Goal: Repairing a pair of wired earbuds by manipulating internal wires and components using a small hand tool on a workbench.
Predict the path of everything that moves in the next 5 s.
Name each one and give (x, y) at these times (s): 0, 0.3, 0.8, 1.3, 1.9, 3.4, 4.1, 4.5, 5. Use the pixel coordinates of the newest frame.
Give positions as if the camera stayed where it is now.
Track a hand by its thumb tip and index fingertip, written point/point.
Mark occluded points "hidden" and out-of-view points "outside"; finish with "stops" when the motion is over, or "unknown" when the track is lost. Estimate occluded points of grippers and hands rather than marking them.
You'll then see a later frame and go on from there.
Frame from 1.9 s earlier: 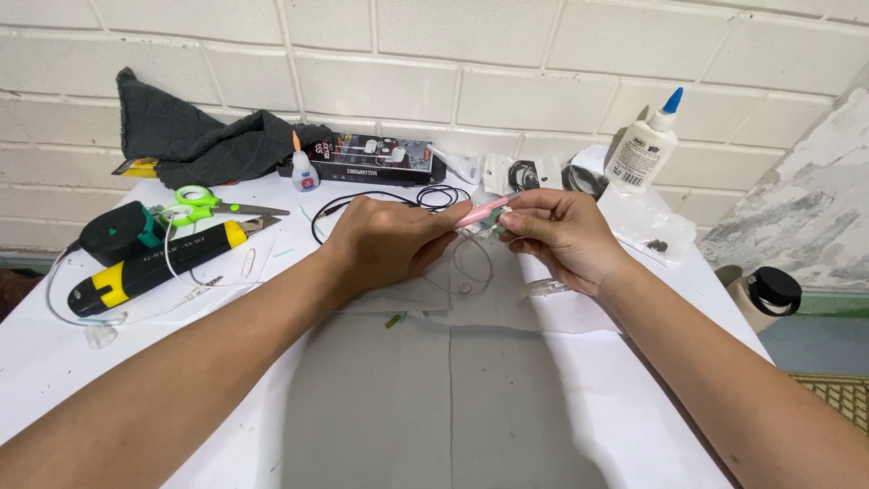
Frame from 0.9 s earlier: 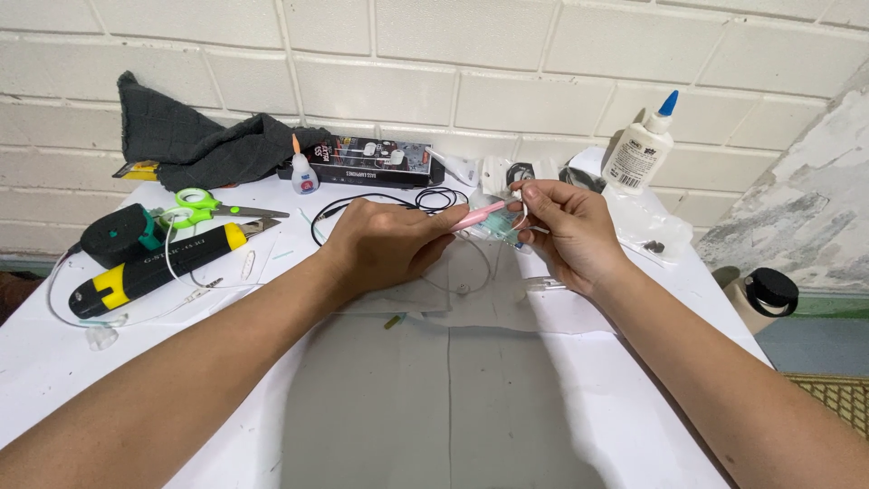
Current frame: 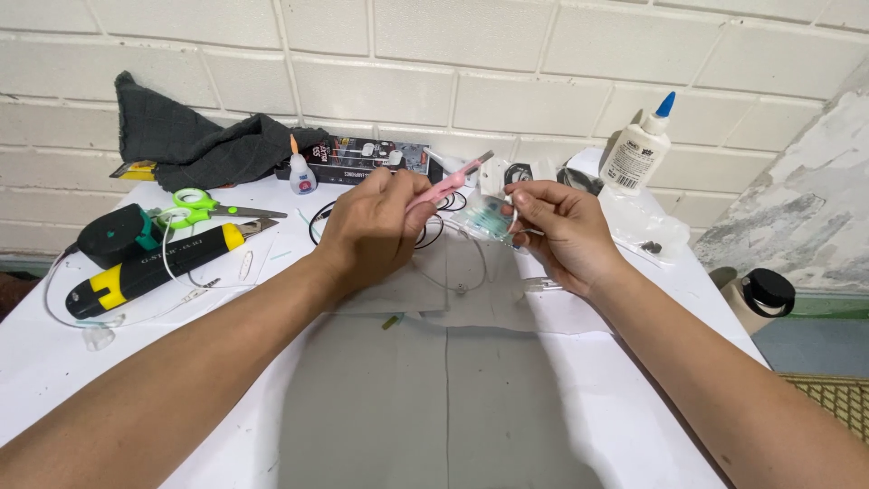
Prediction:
pink pen-shaped cleaning tool: (443, 187) (420, 216) (414, 210) (408, 198) (410, 199) stops
white wired earbuds: (511, 217) (497, 216) (481, 229) (483, 230) (485, 226) (485, 227) (483, 229) stops
left hand: (433, 206)/(426, 195) (441, 218)/(435, 219) (432, 215)/(449, 204) (422, 192)/(442, 188) (420, 190)/(440, 186) (422, 190)/(442, 190) (424, 192)/(443, 191) stops
right hand: (516, 193)/(506, 192) (501, 213)/(499, 199) (485, 232)/(476, 215) (484, 232)/(477, 217) (489, 225)/(482, 211) (488, 226)/(482, 214) stops

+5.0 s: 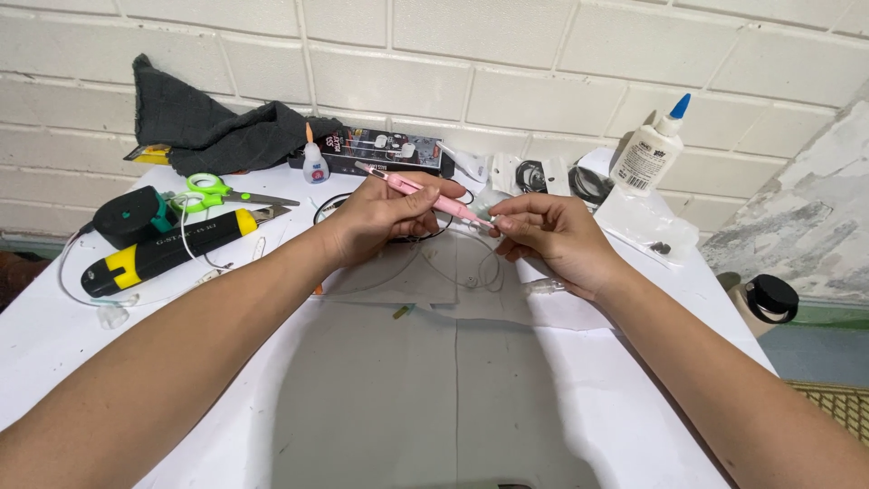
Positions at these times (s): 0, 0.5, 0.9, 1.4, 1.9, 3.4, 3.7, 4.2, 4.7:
pink pen-shaped cleaning tool: (426, 194) (429, 198) (430, 200) (422, 202) (425, 210) stops
left hand: (441, 186)/(458, 189) (446, 194)/(462, 194) (447, 195)/(463, 197) (451, 200)/(465, 198) (455, 208)/(466, 209) stops

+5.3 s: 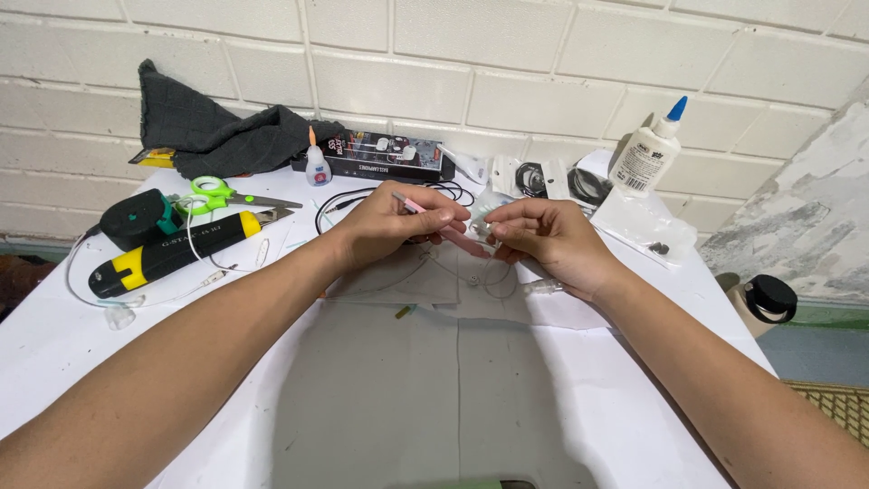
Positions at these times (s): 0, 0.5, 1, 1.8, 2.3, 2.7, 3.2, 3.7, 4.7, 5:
pink pen-shaped cleaning tool: (425, 213) (426, 215) (427, 214) (426, 215) (425, 214) (425, 214) (426, 215) (438, 204) (435, 196) (438, 204)
white wired earbuds: (485, 235) (484, 236) (484, 236) (484, 236) (483, 236) (483, 236) (483, 235) (499, 227) (512, 225) (512, 223)
left hand: (455, 214)/(466, 213) (455, 213)/(467, 212) (455, 215)/(467, 214) (456, 214)/(468, 214) (455, 217)/(468, 216) (454, 217)/(468, 215) (453, 217)/(467, 215) (435, 184)/(450, 190) (424, 169)/(443, 181) (428, 172)/(445, 186)
right hand: (493, 232)/(486, 219) (493, 233)/(487, 220) (493, 234)/(486, 220) (491, 234)/(485, 221) (492, 234)/(485, 220) (491, 234)/(485, 221) (492, 234)/(484, 221) (498, 221)/(494, 208) (511, 205)/(503, 201) (513, 202)/(506, 200)

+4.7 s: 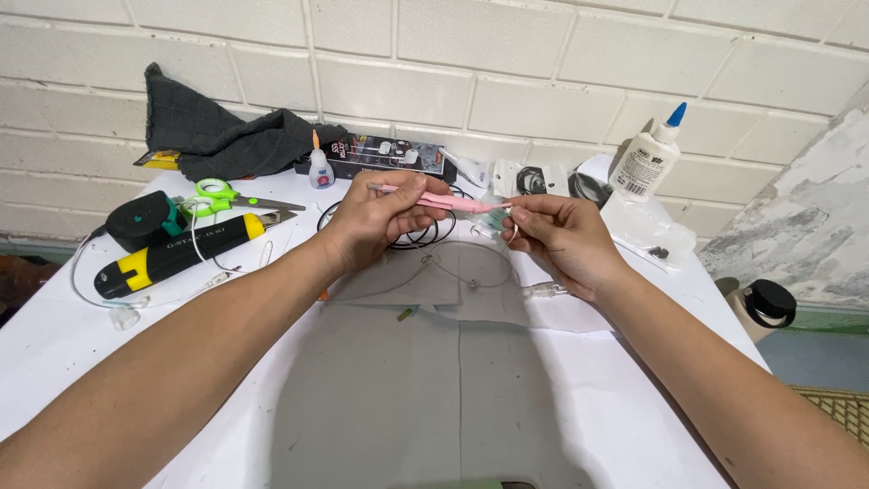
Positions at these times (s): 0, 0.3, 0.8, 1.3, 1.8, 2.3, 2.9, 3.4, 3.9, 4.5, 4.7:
pink pen-shaped cleaning tool: (437, 200) (440, 208) (409, 210) (478, 231) stops
white wired earbuds: (513, 228) (513, 227) (512, 222) (503, 232) stops
left hand: (427, 173)/(445, 184) (431, 176)/(447, 189) (411, 166)/(434, 176) (485, 231)/(476, 225) (479, 231)/(479, 222) (474, 224)/(472, 223) (476, 225)/(470, 227) (476, 226)/(472, 226) stops
right hand: (512, 209)/(505, 205) (514, 206)/(508, 203) (514, 208)/(508, 201) (512, 219)/(506, 212) (507, 229)/(496, 220) (506, 230)/(494, 222) (508, 229)/(497, 215) (503, 232)/(494, 221) (494, 235)/(487, 226) (494, 229)/(488, 228) (502, 224)/(495, 224)

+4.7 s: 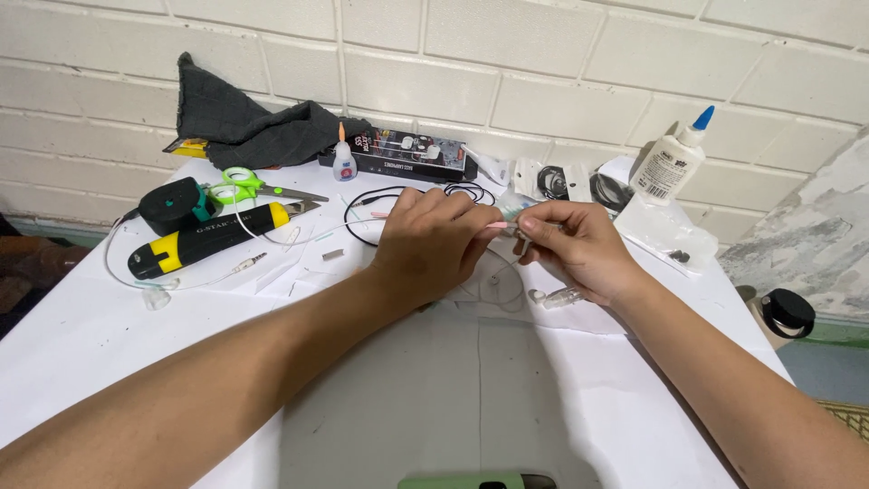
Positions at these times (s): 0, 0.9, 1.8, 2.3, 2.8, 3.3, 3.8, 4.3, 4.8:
pink pen-shaped cleaning tool: (496, 225) hidden (458, 205) (448, 212) (440, 204) (446, 214) (451, 222) (439, 205) (421, 151)
left hand: (497, 225)/(495, 218) (509, 263)/(498, 266) (479, 198)/(482, 206) (490, 222)/(492, 214) (477, 201)/(485, 200) (490, 216)/(494, 218) (499, 246)/(512, 237) (483, 216)/(490, 209) (442, 171)/(449, 224)
right hand: (522, 224)/(514, 223) (528, 220)/(527, 209) (513, 233)/(515, 214) (521, 227)/(517, 210) (523, 229)/(517, 211) (511, 240)/(506, 222) (510, 251)/(507, 238) (515, 246)/(516, 234) (529, 210)/(529, 219)

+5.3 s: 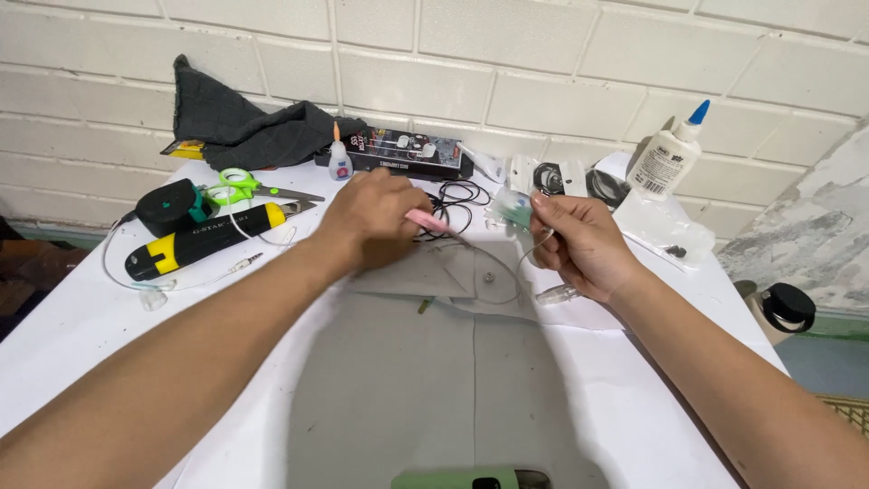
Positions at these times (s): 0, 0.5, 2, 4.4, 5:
pink pen-shaped cleaning tool: (424, 221) (423, 223) (410, 227) (287, 111) (376, 188)
white wired earbuds: (539, 228) (522, 238) (528, 264) (625, 247) (573, 236)
left hand: (415, 220)/(426, 213) (442, 228)/(433, 230) (382, 218)/(369, 230) (276, 132)/(257, 141) (389, 209)/(368, 178)
right hand: (535, 195)/(530, 227) (530, 220)/(521, 224) (529, 262)/(513, 251) (656, 174)/(665, 187) (587, 226)/(581, 216)

